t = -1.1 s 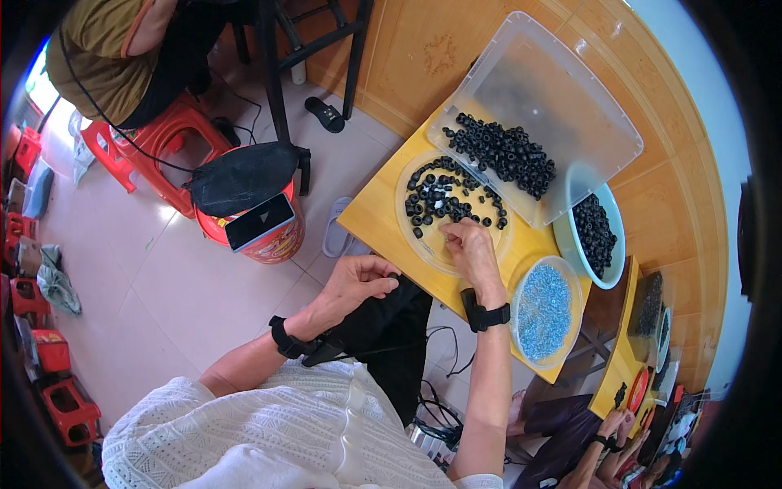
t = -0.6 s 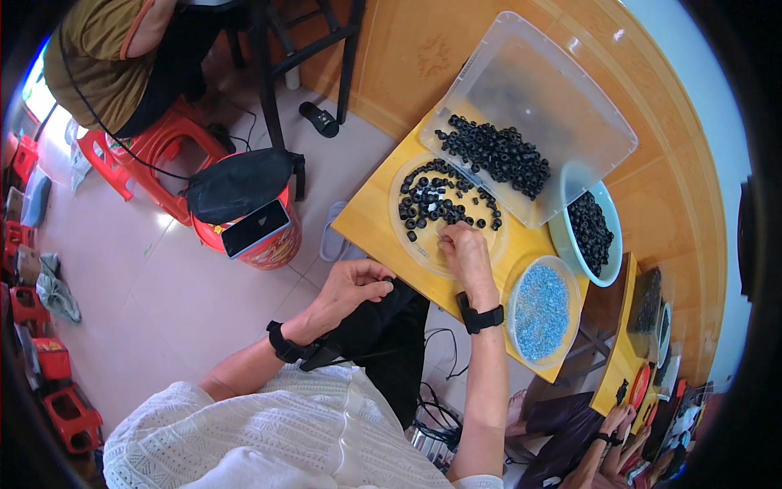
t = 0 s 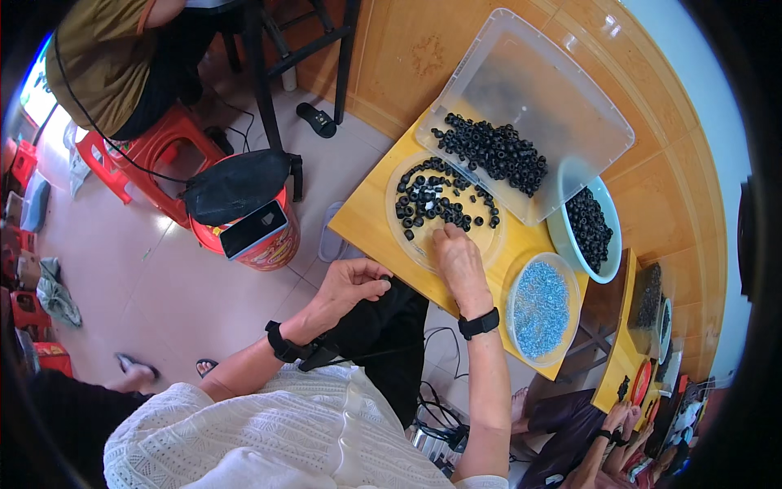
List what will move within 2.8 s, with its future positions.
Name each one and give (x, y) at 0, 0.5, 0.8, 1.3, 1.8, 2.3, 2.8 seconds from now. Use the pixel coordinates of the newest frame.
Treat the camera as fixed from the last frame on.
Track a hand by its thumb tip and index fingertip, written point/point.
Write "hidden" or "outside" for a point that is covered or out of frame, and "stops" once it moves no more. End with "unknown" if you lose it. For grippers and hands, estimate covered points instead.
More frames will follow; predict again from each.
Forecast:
small black plastic cap: (386, 280) (384, 276) (383, 270) (384, 268) (389, 276) (383, 266) (379, 265)
left hand: (387, 285)/(390, 276) (384, 281)/(388, 272) (379, 274)/(386, 265) (379, 271)/(384, 260) (384, 278)/(388, 268) (378, 269)/(383, 260) (372, 267)/(377, 257)
right hand: (444, 247)/(442, 244) (439, 251)/(439, 244) (444, 240)/(442, 239) (397, 272)/(396, 264) (400, 280)/(402, 270) (468, 239)/(465, 228) (463, 217)/(458, 209)

